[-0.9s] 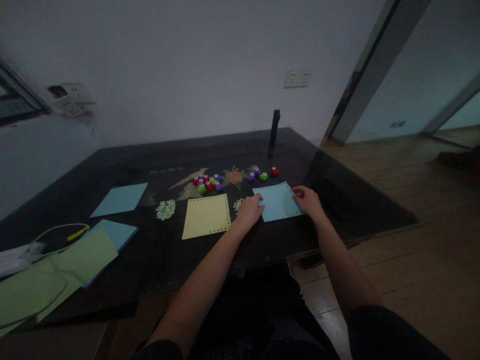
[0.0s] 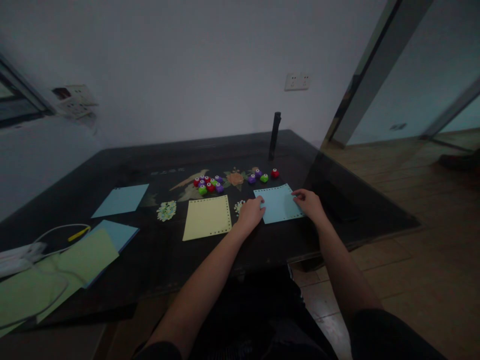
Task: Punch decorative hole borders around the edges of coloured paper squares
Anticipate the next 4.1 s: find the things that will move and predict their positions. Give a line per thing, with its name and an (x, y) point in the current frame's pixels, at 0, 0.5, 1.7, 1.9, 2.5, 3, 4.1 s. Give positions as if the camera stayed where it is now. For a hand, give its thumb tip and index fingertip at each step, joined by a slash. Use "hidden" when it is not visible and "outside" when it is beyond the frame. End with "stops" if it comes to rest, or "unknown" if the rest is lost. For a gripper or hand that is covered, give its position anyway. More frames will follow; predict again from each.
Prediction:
yellow hole-punched paper square: (208, 217) (208, 217) (208, 217) (208, 217) (207, 216) (206, 211) (210, 190)
left hand: (264, 209)/(264, 203) (263, 205)/(264, 199) (207, 209)/(204, 198) (207, 209)/(204, 199) (206, 209)/(203, 199) (197, 197)/(190, 184) (209, 204)/(210, 203)
right hand: (296, 199)/(292, 195) (295, 196)/(293, 193) (218, 207)/(222, 196) (218, 207)/(221, 197) (223, 201)/(223, 196) (222, 192)/(224, 193) (234, 173)/(233, 179)

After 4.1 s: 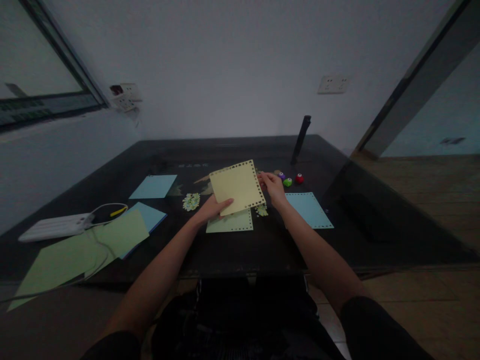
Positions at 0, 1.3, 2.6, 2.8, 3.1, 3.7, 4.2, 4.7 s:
yellow hole-punched paper square: (237, 187) (219, 176) (242, 176) (242, 176) (243, 176) (249, 177) stops
small purple craft punch: hidden (250, 186) (265, 194) stops
left hand: (233, 201)/(233, 200) (232, 194)/(224, 182) (251, 197)/(244, 183) (252, 198)/(244, 183) (251, 198)/(245, 184) (253, 200)/(247, 186) stops
right hand: (260, 173)/(258, 178) (245, 189)/(249, 188) (263, 195)/(264, 191) (263, 196)/(264, 191) (262, 196)/(264, 192) (260, 198)/(264, 196) stops

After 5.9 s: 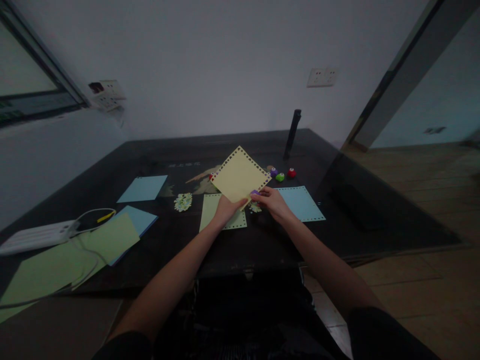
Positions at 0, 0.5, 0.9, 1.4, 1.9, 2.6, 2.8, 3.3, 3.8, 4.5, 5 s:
right hand: (251, 196)/(254, 194) (251, 196)/(253, 193) (251, 196)/(253, 193) (250, 196)/(254, 194) (251, 195)/(254, 194) (251, 195)/(255, 193) (252, 194)/(255, 193) (254, 194)/(257, 191) (253, 195)/(255, 193) (254, 193)/(254, 192) (258, 186)/(257, 192)

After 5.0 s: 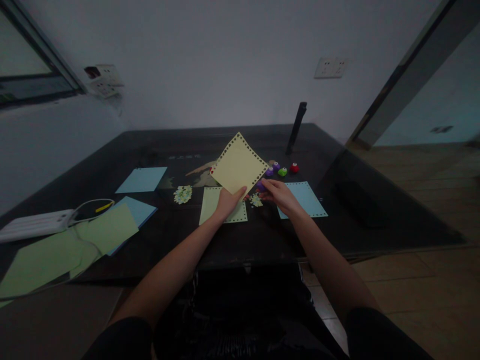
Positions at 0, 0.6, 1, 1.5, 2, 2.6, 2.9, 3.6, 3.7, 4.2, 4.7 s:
yellow hole-punched paper square: (239, 166) (240, 166) (242, 169) (236, 168) (238, 169) (241, 172) (245, 174) (250, 177) (250, 177) (252, 178) (259, 181)
small purple craft punch: (261, 186) (265, 185) (265, 185) (266, 177) (283, 164) (290, 161) (290, 167) (294, 171) (293, 171) (293, 171) hidden
left hand: (246, 187)/(245, 187) (246, 187)/(245, 187) (250, 187)/(255, 190) (247, 186)/(246, 184) (246, 188)/(245, 190) (248, 190)/(247, 192) (250, 192)/(249, 194) (252, 197)/(252, 198) (252, 196)/(252, 200) (252, 198)/(252, 201) (252, 195)/(251, 196)
right hand: (260, 180)/(259, 186) (266, 174)/(262, 188) (265, 175)/(262, 188) (260, 181)/(260, 178) (278, 166)/(281, 162) (286, 163)/(289, 161) (287, 169)/(289, 167) (290, 174)/(291, 169) (289, 174)/(289, 168) (291, 174)/(292, 169) (273, 175)/(275, 177)

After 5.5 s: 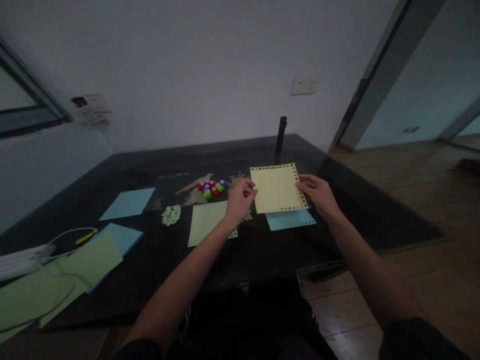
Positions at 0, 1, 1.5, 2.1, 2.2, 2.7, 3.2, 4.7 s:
yellow hole-punched paper square: (277, 188) (285, 208) stops
left hand: (256, 192)/(255, 188) (267, 212)/(269, 209) (267, 214)/(270, 211) (268, 214)/(270, 212) (268, 214)/(270, 212) (256, 208)/(258, 205) (202, 207)/(204, 201) (206, 212)/(205, 204)
right hand: (295, 185)/(295, 179) (301, 202)/(298, 197) (301, 203)/(298, 199) (300, 205)/(297, 205) (300, 206)/(297, 205) (301, 201)/(299, 199) (244, 202)/(241, 199) (228, 205)/(226, 201)

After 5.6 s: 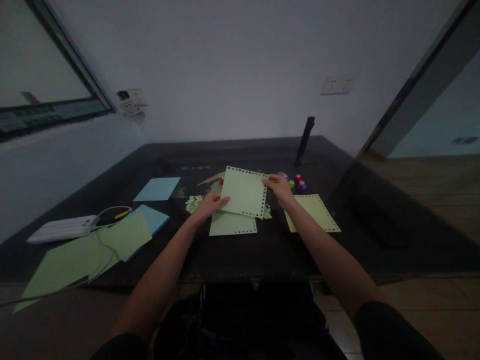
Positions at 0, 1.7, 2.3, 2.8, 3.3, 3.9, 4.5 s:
pale green hole-punched paper square: (244, 192) (273, 173) stops
small green craft punch: (228, 189) (228, 189) (228, 189) (255, 197) (260, 201) stops
left hand: (229, 198)/(229, 203) (224, 194)/(226, 195) (230, 192)/(229, 186) (259, 200)/(258, 196) (258, 200)/(260, 198) (260, 204)/(258, 197) (262, 202)/(257, 197)
right hand: (261, 181)/(263, 182) (278, 186)/(277, 186) (277, 187)/(277, 187) (274, 191)/(275, 187) (275, 192)/(275, 189) (275, 192)/(275, 189) (272, 195)/(271, 190)

